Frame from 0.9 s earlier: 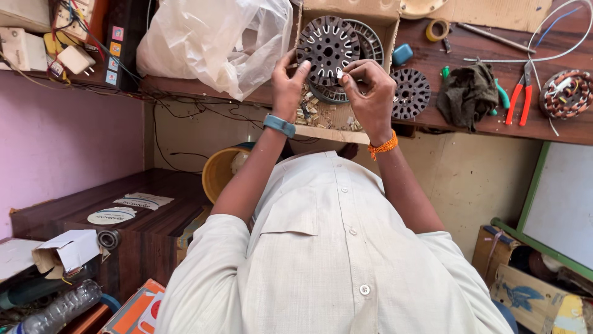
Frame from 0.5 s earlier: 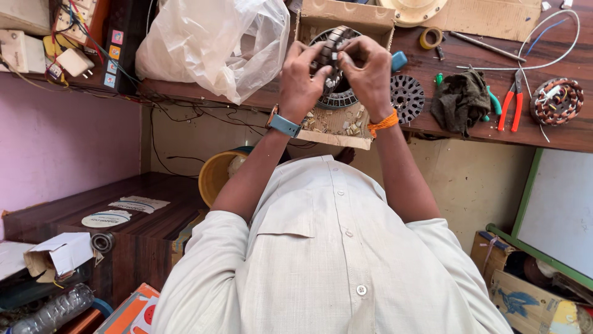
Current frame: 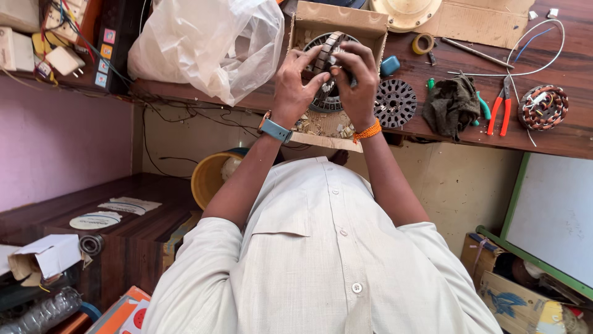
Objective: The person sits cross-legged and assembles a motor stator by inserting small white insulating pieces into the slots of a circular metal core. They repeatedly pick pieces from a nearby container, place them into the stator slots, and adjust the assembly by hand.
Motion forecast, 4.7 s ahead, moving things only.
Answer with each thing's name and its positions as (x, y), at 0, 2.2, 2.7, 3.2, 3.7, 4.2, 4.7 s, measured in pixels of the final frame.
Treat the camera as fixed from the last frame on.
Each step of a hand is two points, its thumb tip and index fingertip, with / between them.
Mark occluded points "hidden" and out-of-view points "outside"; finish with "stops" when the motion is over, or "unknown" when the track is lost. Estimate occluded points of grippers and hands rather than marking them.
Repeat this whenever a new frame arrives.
dark slotted stator core with white inserts: (327, 57) hidden hidden (365, 27) (343, 34) (333, 73) (330, 70)
small white insulating piece: hidden hidden hidden (246, 103) (276, 74) (296, 92) (330, 89)
left hand: (327, 77)/(320, 44) (250, 174)/(244, 164) (226, 170)/(225, 170) (247, 101)/(236, 93) (274, 67)/(273, 57) (293, 88)/(293, 86) (326, 86)/(325, 87)
right hand: (333, 64)/(337, 56) (483, 32)/(495, 29) (450, 49)/(455, 44) (362, 3)/outside (318, 7)/outside (323, 61)/(319, 53) (334, 95)/(331, 83)

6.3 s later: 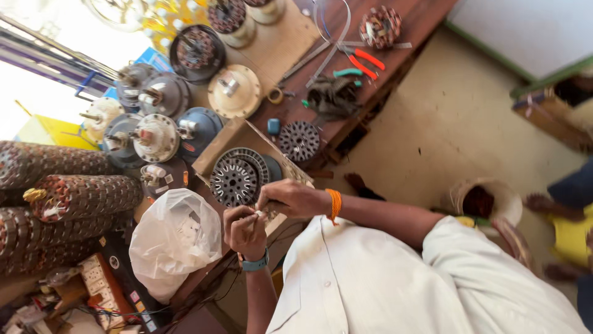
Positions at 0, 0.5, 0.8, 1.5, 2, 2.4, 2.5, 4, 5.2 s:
small white insulating piece: (258, 213) (263, 212) (258, 220) (259, 189) (243, 181) (236, 174) (234, 172) hidden hidden
left hand: (263, 209)/(254, 217) (268, 211)/(261, 213) (255, 215)/(251, 223) (236, 210)/(232, 203) (247, 187)/(232, 186) (241, 179)/(225, 173) (243, 181)/(225, 173) (245, 183)/(227, 177) (375, 299)/(368, 298)
right hand: (266, 210)/(263, 208) (269, 209)/(268, 205) (263, 215)/(258, 212) (265, 192)/(265, 191) (244, 177)/(241, 175) stops

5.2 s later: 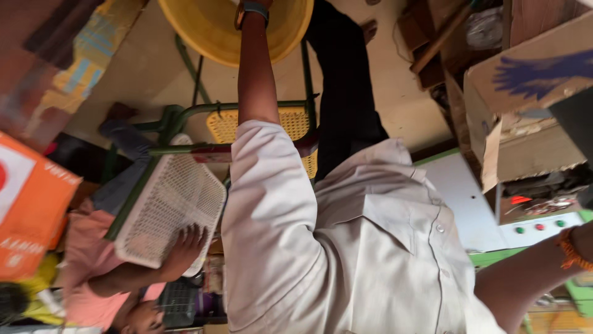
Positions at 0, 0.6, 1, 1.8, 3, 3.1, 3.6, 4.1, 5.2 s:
small white insulating piece: hidden hidden hidden outside (555, 150) (567, 148) outside outside hidden
left hand: (236, 100)/(231, 87) (247, 19)/outside unknown

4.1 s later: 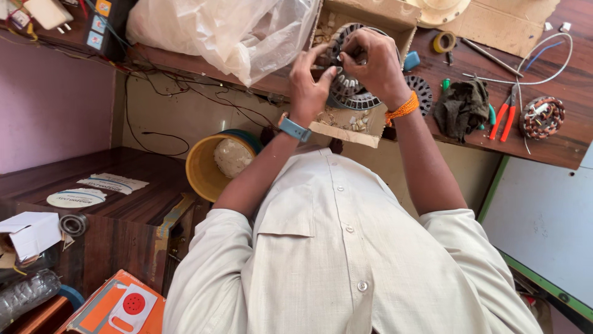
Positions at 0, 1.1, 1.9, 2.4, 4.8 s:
dark slotted stator core with white inserts: (346, 64) (361, 59) (352, 58) (363, 72) (363, 72)
dark olive rag: (461, 109) (461, 109) (541, 131) outside (564, 141)
looped white wire: (537, 83) (537, 83) (537, 83) (537, 83) (500, 84)
left hand: (332, 70)/(325, 46) (328, 63)/(319, 51) (319, 61)/(305, 49) (306, 62)/(290, 48) (499, 47)/(498, 32)
right hand: (342, 56)/(348, 49) (481, 125)/(470, 124) (542, 143)/(547, 133) outside (536, 149)/(548, 144)

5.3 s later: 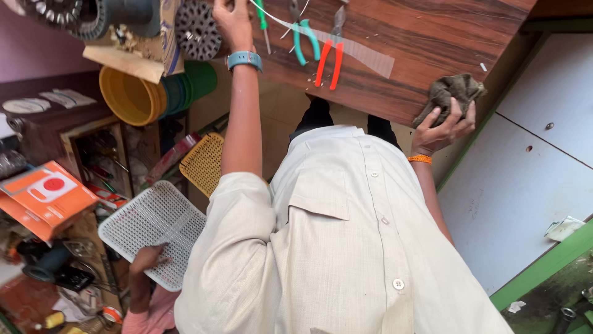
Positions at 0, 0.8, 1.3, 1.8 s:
dark olive rag: (451, 97) (475, 85) (467, 93) (399, 68)
red-handled cutting pliers: (332, 53) (342, 29) (285, 13) (230, 26)
teal-handled pliers: (302, 34) (302, 34) (258, 21) (222, 8)
green screwdriver: (261, 15) (261, 15) (257, 5) outside
looped white wire: (283, 23) (279, 17) (259, 5) hidden
translucent plastic strip: (357, 51) (337, 12) outside hidden
left hand: outside (370, 62)/(365, 19) (299, 16)/(306, 1) outside
right hand: (438, 107)/(454, 97) (460, 74)/(483, 60) (473, 78)/(493, 69) (383, 77)/(395, 66)

